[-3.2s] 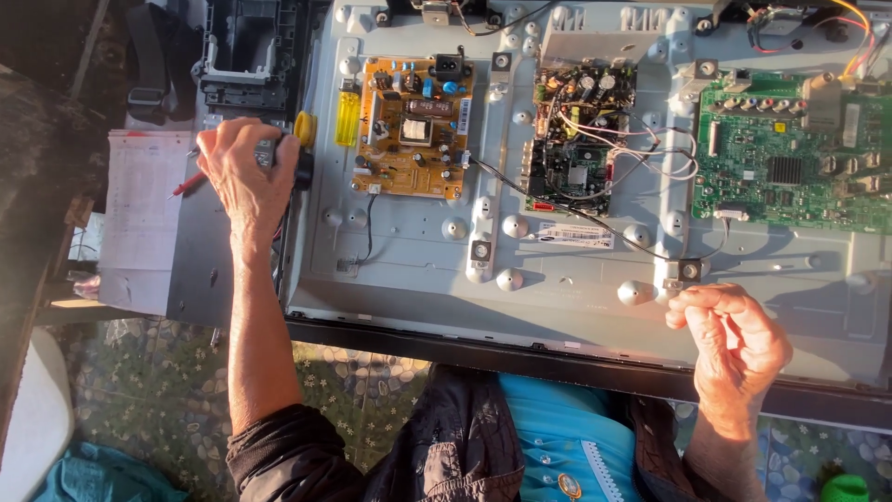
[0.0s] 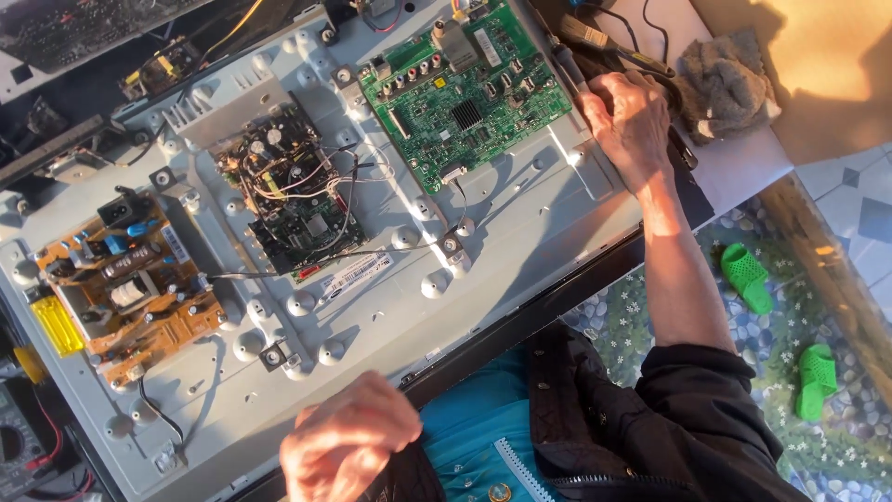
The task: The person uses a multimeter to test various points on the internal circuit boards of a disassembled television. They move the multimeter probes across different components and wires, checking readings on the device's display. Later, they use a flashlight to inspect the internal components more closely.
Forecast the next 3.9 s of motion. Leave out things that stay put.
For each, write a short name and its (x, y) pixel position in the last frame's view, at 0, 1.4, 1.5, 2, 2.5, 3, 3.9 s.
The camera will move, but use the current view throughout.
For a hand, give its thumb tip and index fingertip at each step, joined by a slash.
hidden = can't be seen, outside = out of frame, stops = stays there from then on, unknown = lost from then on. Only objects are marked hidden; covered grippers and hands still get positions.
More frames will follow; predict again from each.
soldering iron with white and grey handle: (571, 72) (581, 81) (582, 80) (608, 41) (474, 223) (493, 277) (496, 267)
left hand: (383, 447)/(408, 447) (475, 378)/(492, 379) (473, 378)/(490, 378) (455, 369)/(474, 360) (446, 342)/(442, 283) (474, 311)/(478, 276) (452, 316)/(467, 295)
right hand: (589, 95)/(598, 100) (589, 103)/(588, 86) (590, 105)/(590, 87) (619, 65)/(609, 57) (499, 200)/(483, 192) (512, 268)/(494, 252) (619, 68)/(626, 54)

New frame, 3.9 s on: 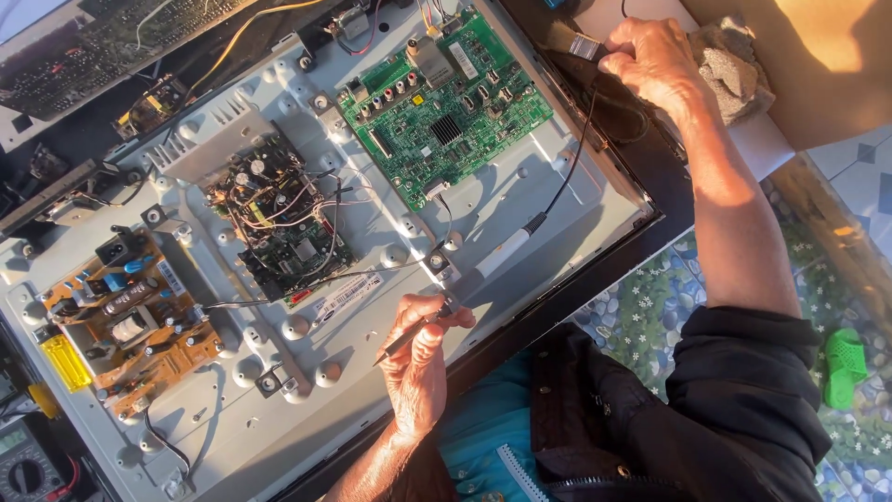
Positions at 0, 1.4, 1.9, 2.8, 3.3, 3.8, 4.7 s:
soldering iron with white and grey handle: (474, 279) (478, 292) (463, 285) (473, 301) (498, 339) (389, 339) hidden
wooden brush with coiled black cable: (602, 59) (649, 79) (612, 86) (619, 71) (626, 44) (750, 67) (634, 124)
left hand: (431, 330)/(447, 308) (428, 341)/(444, 315) (409, 336)/(421, 309) (416, 345)/(434, 317) (460, 357)/(482, 337) (300, 403)/(313, 377) unknown
right hand: (602, 65)/(608, 50) (559, 56)/(538, 53) (624, 127)/(629, 72) (641, 79)/(633, 53) (676, 8)/(688, 19) (781, 44)/(807, 0) (659, 123)/(650, 112)

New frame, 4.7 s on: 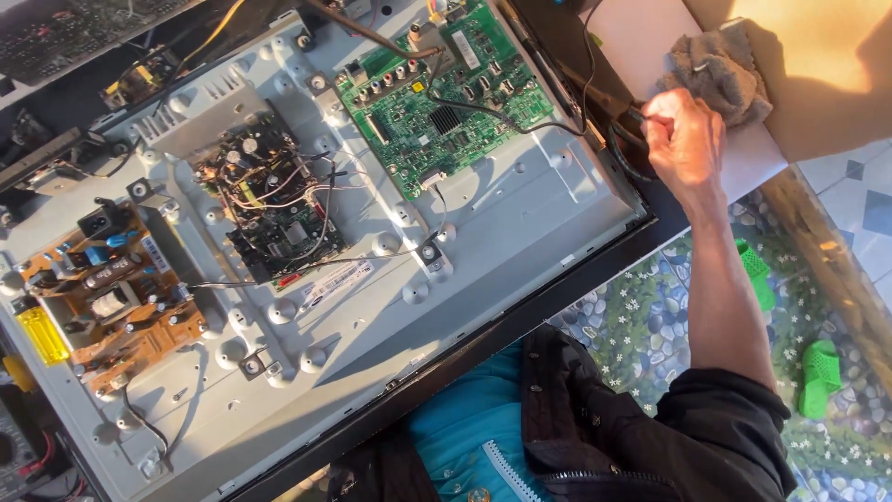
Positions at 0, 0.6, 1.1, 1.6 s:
soldering iron with white and grey handle: hidden hidden outside (301, 382)
wooden brush with coiled black cable: (634, 125) (621, 104) (597, 128) (597, 128)
right hand: (659, 126)/(650, 114) (630, 125)/(628, 114) (456, 368)/(413, 334) (237, 423)/(181, 394)

